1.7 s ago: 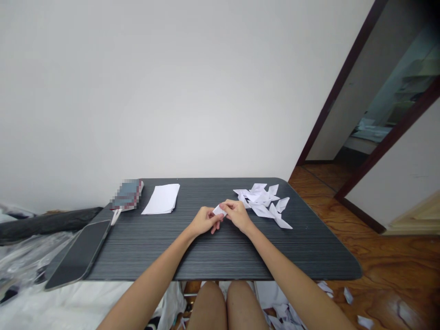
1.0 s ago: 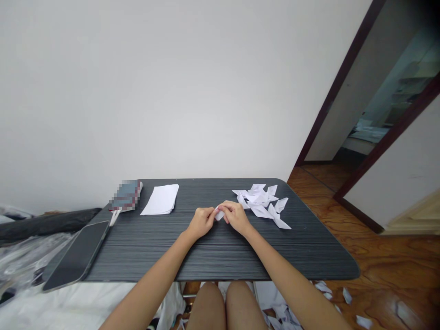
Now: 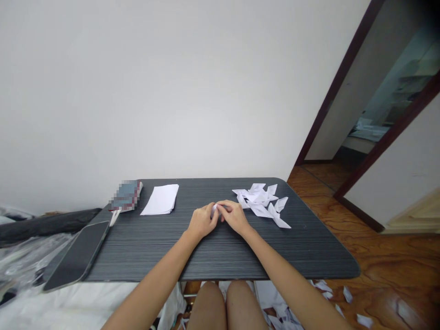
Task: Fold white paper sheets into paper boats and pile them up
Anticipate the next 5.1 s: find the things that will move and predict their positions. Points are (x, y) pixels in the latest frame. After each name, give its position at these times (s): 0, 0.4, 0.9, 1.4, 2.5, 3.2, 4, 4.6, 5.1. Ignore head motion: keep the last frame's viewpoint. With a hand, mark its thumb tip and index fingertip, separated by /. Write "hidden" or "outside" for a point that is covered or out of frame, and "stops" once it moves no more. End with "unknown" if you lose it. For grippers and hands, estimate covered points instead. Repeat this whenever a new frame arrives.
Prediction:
small white paper boat: (215, 209) (216, 207) (218, 212) (217, 210) (218, 218) (218, 209) stops
left hand: (217, 211)/(218, 207) (217, 209)/(217, 206) (215, 208)/(218, 205) (213, 206)/(218, 204) (219, 225)/(220, 218) (215, 214)/(216, 212) (214, 212)/(215, 210) (214, 212)/(216, 212) (215, 211)/(212, 204)
right hand: (218, 206)/(214, 207) (218, 206)/(215, 203) (219, 207)/(218, 204) (220, 210)/(218, 207) (224, 218)/(220, 217) (222, 214)/(222, 212) stops

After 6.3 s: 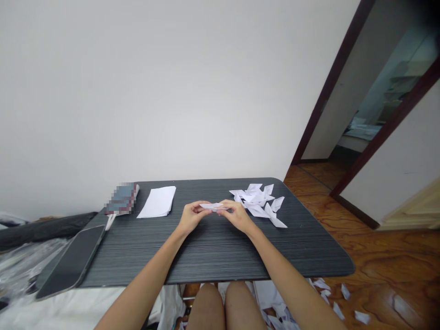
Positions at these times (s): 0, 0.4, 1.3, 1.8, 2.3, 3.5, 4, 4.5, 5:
small white paper boat: (214, 206) (213, 206) (213, 209) (213, 205) (225, 196) stops
white paper sheet: (157, 202) (157, 202) (157, 202) (157, 202) (157, 202) (157, 198) (202, 202) (212, 196) (214, 199)
left hand: (212, 212)/(211, 205) (212, 210)/(212, 206) (209, 203)/(215, 213) (204, 201)/(208, 206) (189, 195)/(192, 194) (171, 201)/(175, 201) (204, 188)/(208, 191) (199, 186)/(209, 190) (206, 197)/(208, 200)
right hand: (218, 211)/(215, 213) (218, 208)/(221, 202) (220, 204)/(215, 209) (222, 204)/(216, 203) (235, 195)/(232, 192) (227, 203)/(222, 200) (223, 199)/(216, 204) (225, 198)/(227, 199) (226, 198)/(226, 197)

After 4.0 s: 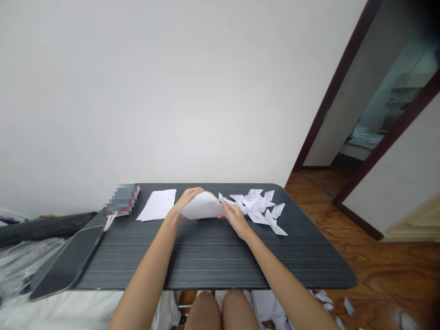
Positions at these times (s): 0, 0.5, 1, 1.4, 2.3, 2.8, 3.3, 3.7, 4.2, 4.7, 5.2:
white paper sheet: (202, 206) (212, 200) (214, 204) (220, 213) (218, 221) (218, 223) (220, 227) (220, 228) (219, 219) (214, 212) (206, 206)
left hand: (204, 192)/(209, 195) (199, 190)/(209, 194) (206, 201)/(208, 204) (204, 206)/(210, 205) (218, 216)/(226, 209) (217, 205)/(220, 210) (219, 210)/(219, 218) (219, 210)/(216, 219) (213, 203)/(212, 211) (206, 197)/(209, 204) (197, 194)/(199, 200)
right hand: (223, 204)/(216, 208) (225, 203)/(227, 204) (226, 203)/(226, 202) (230, 204)/(226, 202) (228, 206)/(225, 204) (224, 209)/(226, 212) (225, 209)/(226, 213) (225, 210)/(225, 213) (228, 203)/(227, 206) (222, 209)/(221, 214) (217, 214)/(217, 219)

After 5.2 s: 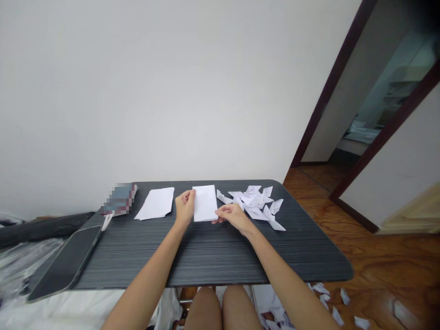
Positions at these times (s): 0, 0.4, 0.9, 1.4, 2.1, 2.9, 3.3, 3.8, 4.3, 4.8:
white paper sheet: (205, 204) (207, 203) (209, 200) (217, 201) (219, 205) (220, 203) (218, 214) (219, 213) (229, 213) (229, 215)
left hand: (195, 192)/(198, 198) (195, 191)/(198, 197) (197, 191)/(200, 197) (210, 199)/(211, 202) (206, 201)/(211, 201) (216, 206)/(220, 198) (214, 204)/(216, 203) (214, 204)/(215, 203) (218, 209)/(218, 209) (219, 208)/(220, 208)
right hand: (216, 211)/(215, 216) (217, 212)/(216, 218) (225, 205)/(213, 209) (224, 202)/(221, 203) (230, 199)/(227, 200) (226, 201)/(225, 201) (223, 208)/(222, 203) (225, 206)/(225, 206) (226, 203)/(227, 203) (226, 202)/(230, 203)

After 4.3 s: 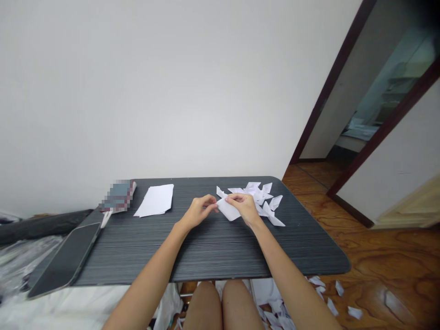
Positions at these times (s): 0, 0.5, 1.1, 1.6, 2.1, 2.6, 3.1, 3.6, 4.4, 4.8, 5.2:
white paper sheet: (228, 209) (228, 211) (227, 211) (223, 211) (217, 212) (223, 207) (225, 205) (222, 204) stops
left hand: (218, 205)/(218, 206) (219, 204)/(219, 204) (218, 204)/(219, 205) (216, 200)/(217, 205) (206, 192)/(205, 206) (221, 203)/(222, 211) (222, 211)/(217, 216) (216, 201)/(215, 203) stops
right hand: (226, 199)/(227, 199) (226, 198)/(230, 200) (227, 199)/(231, 200) (226, 199)/(225, 197) (223, 200)/(224, 201) (227, 196)/(228, 197) (232, 194)/(232, 195) (226, 199)/(225, 189) (224, 204)/(222, 189) (226, 203)/(221, 192) (223, 203)/(222, 196)

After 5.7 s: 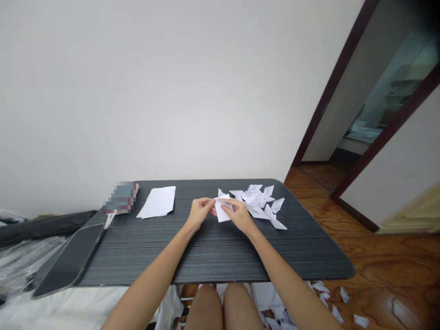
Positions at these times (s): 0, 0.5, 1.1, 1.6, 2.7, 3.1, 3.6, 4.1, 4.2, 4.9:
white paper sheet: (223, 208) (223, 208) (224, 213) (223, 215) (222, 208) (223, 203) (223, 198) (226, 200) stops
left hand: (218, 201)/(218, 204) (214, 199)/(217, 206) (218, 202)/(217, 209) (216, 202)/(215, 209) (215, 199)/(217, 206) (215, 198)/(217, 195) (218, 204)/(222, 203) (219, 205)/(222, 200) stops
right hand: (223, 206)/(217, 200) (225, 209)/(217, 204) (223, 207)/(218, 208) (220, 212)/(219, 208) (221, 208)/(221, 215) (226, 204)/(222, 206) (225, 205)/(221, 200) (227, 201)/(227, 205) (228, 201)/(229, 204) (226, 205)/(232, 206)

